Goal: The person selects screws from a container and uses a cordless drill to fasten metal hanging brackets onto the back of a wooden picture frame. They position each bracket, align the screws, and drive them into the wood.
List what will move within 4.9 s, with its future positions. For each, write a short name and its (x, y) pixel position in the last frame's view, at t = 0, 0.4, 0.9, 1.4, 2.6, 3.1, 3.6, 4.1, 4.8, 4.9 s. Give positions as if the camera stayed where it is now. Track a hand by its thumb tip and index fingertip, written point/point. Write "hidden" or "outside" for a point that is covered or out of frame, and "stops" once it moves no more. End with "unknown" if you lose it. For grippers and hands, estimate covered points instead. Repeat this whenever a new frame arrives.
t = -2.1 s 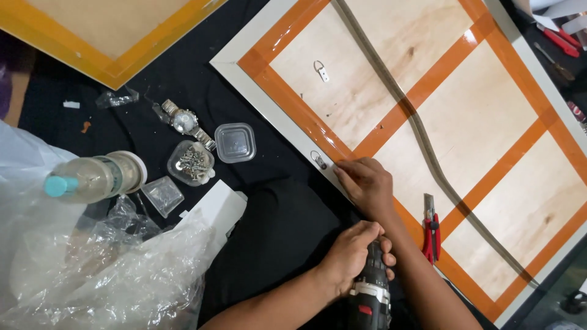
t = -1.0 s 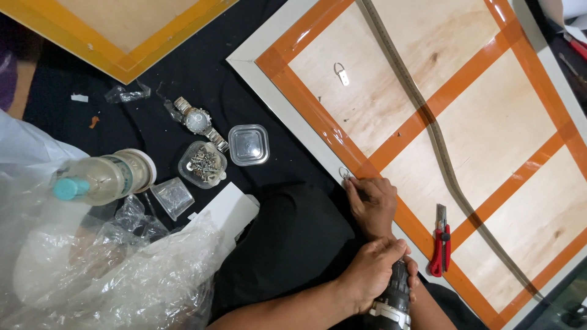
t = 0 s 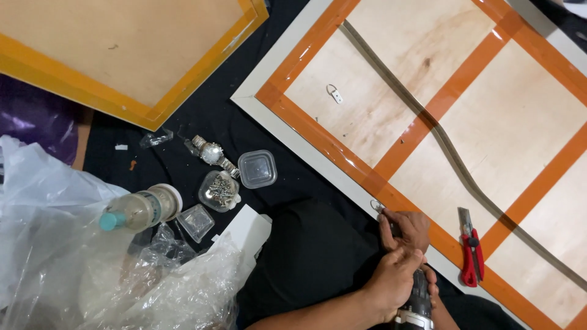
black cordless drill: (415, 307) (418, 324) (421, 323) (403, 313) outside (425, 323) (426, 323) (422, 317) stops
metal D-ring hanging bracket: (378, 207) (394, 226) (398, 224) (397, 230) (398, 228) (395, 228) (372, 215) (338, 177) (333, 174) (333, 173)
left hand: (423, 249)/(422, 260) (431, 262)/(430, 272) (435, 269)/(434, 279) (417, 270)/(417, 280) (436, 277)/(434, 286) (433, 279)/(430, 287) (434, 278)/(437, 292) (427, 269)/(427, 283) stops
right hand: (381, 215)/(385, 212) (399, 245)/(405, 232) (401, 235)/(405, 233) (393, 233)/(396, 232) (405, 234)/(407, 232) (402, 235)/(404, 232) (375, 220)/(379, 219) (337, 183)/(345, 184) (337, 182)/(342, 178) (337, 182)/(342, 178)

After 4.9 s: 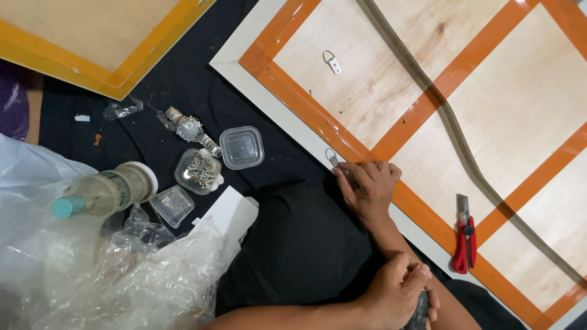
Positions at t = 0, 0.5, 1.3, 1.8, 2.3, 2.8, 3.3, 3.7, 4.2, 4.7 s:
black cordless drill: (419, 313) (420, 312) (419, 303) (419, 302) (420, 306) (415, 304) (404, 307) (418, 280) (401, 235) (388, 220)
left hand: (428, 262)/(427, 278) (428, 261)/(427, 277) (427, 264)/(422, 272) (427, 265)/(423, 275) (427, 267)/(423, 276) (423, 264)/(419, 272) (411, 246)/(409, 255) (381, 204)/(384, 212) (347, 193)/(355, 181) (330, 184)/(360, 181)
right hand: (336, 168)/(342, 164) (337, 170)/(344, 170) (335, 171)/(344, 169) (335, 173)/(343, 169) (333, 169)/(343, 172) (333, 168)/(344, 176) (428, 265)/(412, 254) (402, 309)/(424, 273) (406, 267)/(419, 267) (396, 247)/(408, 244)

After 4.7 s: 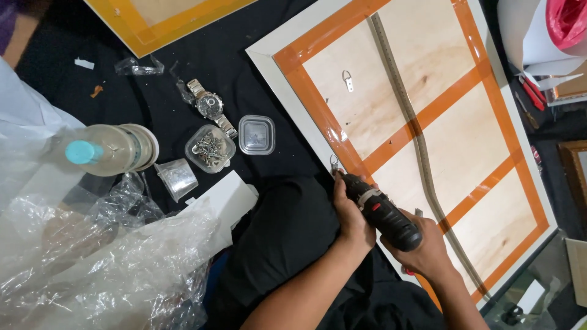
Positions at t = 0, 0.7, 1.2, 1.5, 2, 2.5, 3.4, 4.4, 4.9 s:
black cordless drill: (382, 213) (379, 209) (378, 206) (379, 206) (377, 206) (376, 204) (373, 198) (365, 208) (444, 284)
left hand: (337, 178)/(362, 179) (337, 177)/(355, 174) (347, 182)/(370, 188) (366, 184)/(370, 198) (362, 184)/(368, 198) (361, 183)/(370, 196) (341, 180)/(367, 186) outside/(362, 293) (331, 163)/(333, 160)
right hand: (384, 236)/(393, 235) (384, 234)/(390, 225) (380, 226)/(392, 226) (379, 230)/(395, 237) (376, 232)/(392, 236) (374, 230)/(390, 236) (363, 220)/(382, 219) (369, 244)/(372, 231) (427, 310)/(414, 281)

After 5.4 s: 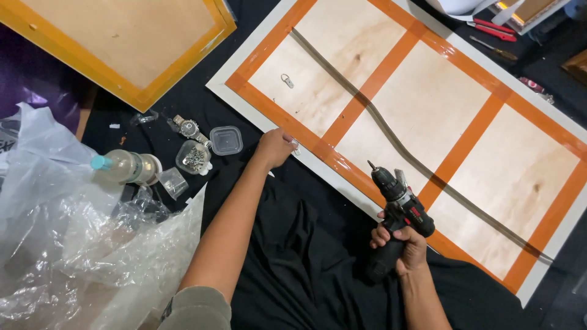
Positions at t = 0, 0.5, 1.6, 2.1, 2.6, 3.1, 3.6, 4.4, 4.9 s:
black cordless drill: (402, 209) (411, 207) (291, 161) (280, 157) (295, 156) (289, 146) (288, 145) (304, 154) (343, 220)
metal D-ring hanging bracket: (295, 149) (294, 149) hidden hidden hidden hidden hidden (288, 152) (268, 140)
left hand: (296, 143)/(291, 142) (296, 142)/(292, 144) (285, 137)/(290, 130) (287, 132)/(294, 135) (274, 129)/(285, 134) (267, 129)/(281, 132) (272, 129)/(285, 132) (277, 131)/(286, 135) (266, 132)/(260, 132)
right hand: (396, 235)/(381, 216) (403, 232)/(388, 214) (301, 188)/(302, 188) (291, 184)/(293, 181) (327, 173)/(320, 155) (315, 170)/(318, 151) (314, 169)/(317, 149) (325, 180)/(337, 167) (339, 247)/(339, 251)

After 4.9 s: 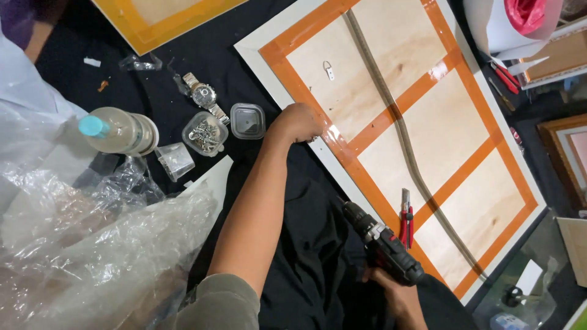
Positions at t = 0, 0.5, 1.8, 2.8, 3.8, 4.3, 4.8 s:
black cordless drill: (385, 246) hidden (350, 307) stops
metal D-ring hanging bracket: (312, 139) (388, 180) (424, 233) (419, 244) (417, 225) stops
left hand: (310, 129)/(306, 128) (393, 166)/(389, 172) (427, 236)/(433, 227) (426, 239)/(422, 237) (418, 224)/(418, 214) (421, 220)/(432, 212) (423, 223)/(425, 218)

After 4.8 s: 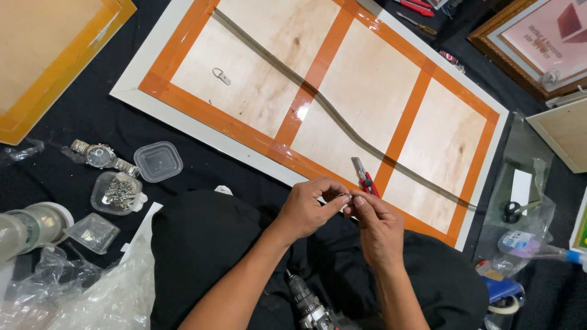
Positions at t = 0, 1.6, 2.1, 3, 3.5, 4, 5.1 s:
black cordless drill: (310, 307) (422, 280) (415, 276) (406, 273) (410, 269) (408, 272) outside
metal D-ring hanging bracket: (349, 197) (337, 192) (343, 206) (348, 200) (350, 201) (347, 200) (347, 193)
left hand: (348, 199)/(349, 193) (338, 190)/(349, 187) (339, 202)/(359, 199) (342, 199)/(352, 186) (345, 205)/(356, 192) (343, 205)/(355, 193) (341, 194)/(351, 190)
right hand: (357, 199)/(353, 190) (396, 306)/(403, 291) (390, 289)/(396, 266) (379, 282)/(392, 266) (386, 283)/(391, 262) (385, 282)/(394, 266) unknown

